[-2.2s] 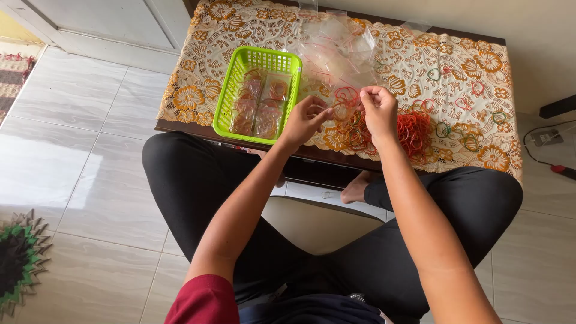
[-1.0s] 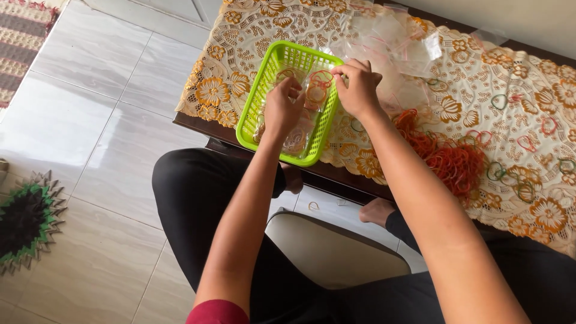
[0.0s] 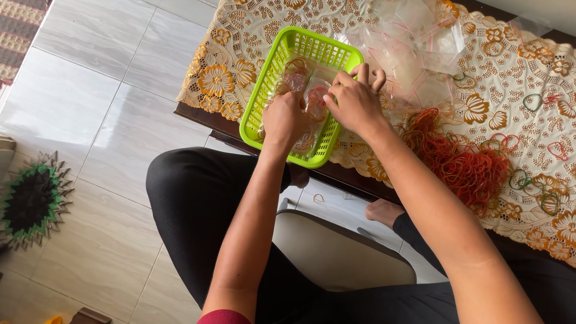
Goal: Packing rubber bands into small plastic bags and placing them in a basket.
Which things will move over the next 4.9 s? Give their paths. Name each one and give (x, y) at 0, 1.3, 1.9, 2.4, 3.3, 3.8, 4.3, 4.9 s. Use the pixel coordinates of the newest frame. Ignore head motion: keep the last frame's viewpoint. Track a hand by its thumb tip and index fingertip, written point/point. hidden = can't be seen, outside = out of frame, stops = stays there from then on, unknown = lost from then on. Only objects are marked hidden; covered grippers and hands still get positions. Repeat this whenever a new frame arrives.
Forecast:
small plastic bag filled with rubber bands: (318, 97) (324, 87) (324, 85) (324, 85) (323, 85) (321, 87) (319, 87) (317, 91)
left hand: (304, 114)/(303, 110) (321, 102)/(310, 100) (319, 109)/(320, 99) (320, 111)/(319, 99) (300, 102)/(306, 100) (297, 102)/(301, 99) (295, 99)/(300, 99) (312, 103)/(307, 93)
right hand: (329, 95)/(334, 98) (334, 88)/(340, 81) (327, 107)/(328, 93) (324, 106)/(327, 94) (324, 94)/(331, 97) (327, 88)/(332, 87) (321, 92)/(327, 90) (323, 101)/(325, 97)

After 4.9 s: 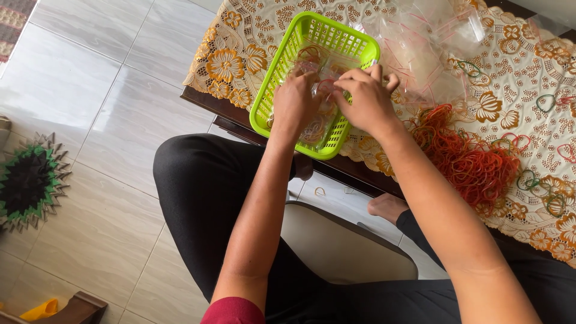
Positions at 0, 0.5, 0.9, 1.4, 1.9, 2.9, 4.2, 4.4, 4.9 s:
small clear plastic zip bag: hidden hidden hidden hidden (418, 98) (425, 102) (431, 137) (428, 142) (422, 141)
left hand: (324, 93)/(319, 83) (322, 106)/(325, 102) (355, 100)/(349, 95) (400, 124)/(397, 117) (419, 118)/(410, 115) (408, 129)/(402, 122) (411, 156)/(408, 163) (411, 162)/(408, 168) (406, 164)/(402, 169)
right hand: (336, 92)/(338, 88) (341, 100)/(341, 89) (369, 77)/(369, 70) (426, 105)/(438, 95) (430, 105)/(436, 98) (445, 109)/(441, 106) (436, 140)/(439, 136) (428, 140)/(416, 148) (427, 145)/(416, 145)

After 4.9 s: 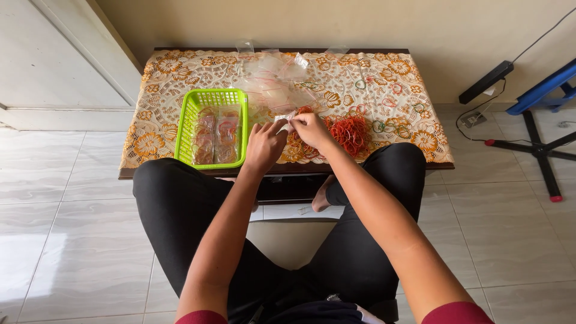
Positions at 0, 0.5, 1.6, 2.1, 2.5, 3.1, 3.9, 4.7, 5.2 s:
left hand: (283, 135)/(283, 139) (295, 128)/(289, 126) (285, 122)/(284, 122) (285, 124)/(288, 120) (284, 125)/(286, 121) (282, 123)/(281, 124) (279, 122)/(278, 124) (292, 137)/(286, 104) (290, 136)/(284, 105)

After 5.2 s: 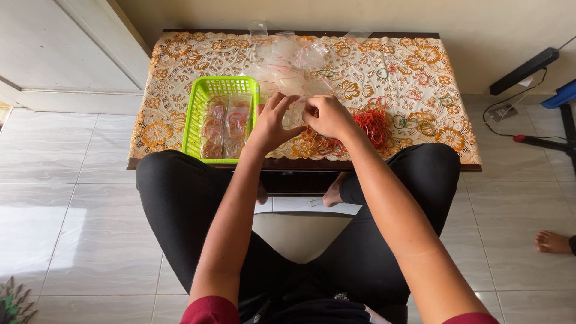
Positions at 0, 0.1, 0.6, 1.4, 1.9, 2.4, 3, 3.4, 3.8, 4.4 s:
left hand: (304, 131)/(299, 98) (303, 131)/(298, 98) (306, 124)/(300, 101) (296, 118)/(294, 119) (290, 115)/(287, 109) (286, 110)/(280, 105) (292, 114)/(288, 124) (289, 112)/(289, 115) (288, 114)/(286, 123) (290, 118)/(285, 110)
right hand: (301, 114)/(305, 119) (300, 113)/(305, 119) (304, 113)/(309, 118) (301, 113)/(306, 120) (306, 115)/(314, 123) (315, 108)/(311, 110) (317, 110)/(312, 109) stops

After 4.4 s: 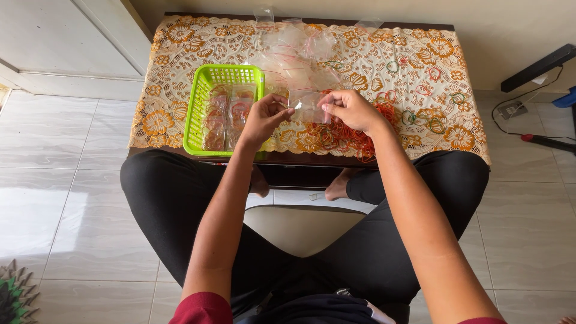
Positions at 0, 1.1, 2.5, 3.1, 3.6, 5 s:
small clear plastic zip bag: (308, 106) (309, 122) (293, 114) (293, 114) stops
yellowish rubber band: hidden hidden hidden (320, 135) (315, 106) hidden
left hand: (295, 111)/(290, 103) (316, 140)/(311, 107) (303, 125)/(292, 101) (302, 128)/(292, 101) (301, 124)/(289, 98) (305, 117)/(288, 99)
right hand: (324, 107)/(318, 106) (315, 122)/(311, 102) (321, 123)/(319, 124) (318, 136)/(321, 136) (322, 104)/(323, 104) (320, 119)/(318, 116)

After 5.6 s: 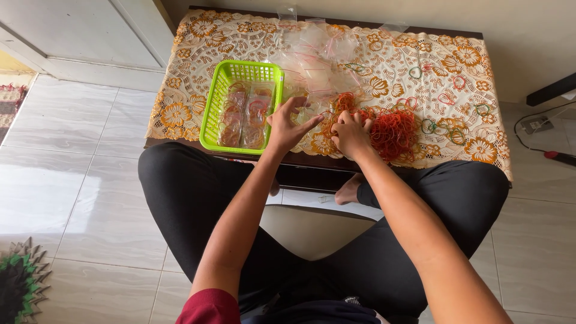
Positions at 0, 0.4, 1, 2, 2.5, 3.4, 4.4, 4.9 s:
orange rubber band: hidden hidden hidden hidden (334, 131) (325, 106) hidden hidden
right hand: (333, 138)/(335, 134) (326, 140)/(334, 133) (331, 132)/(336, 130) (335, 126)/(336, 119) (335, 133)/(336, 132) (334, 103)/(335, 100) (329, 134)/(327, 123) (335, 137)/(330, 126)

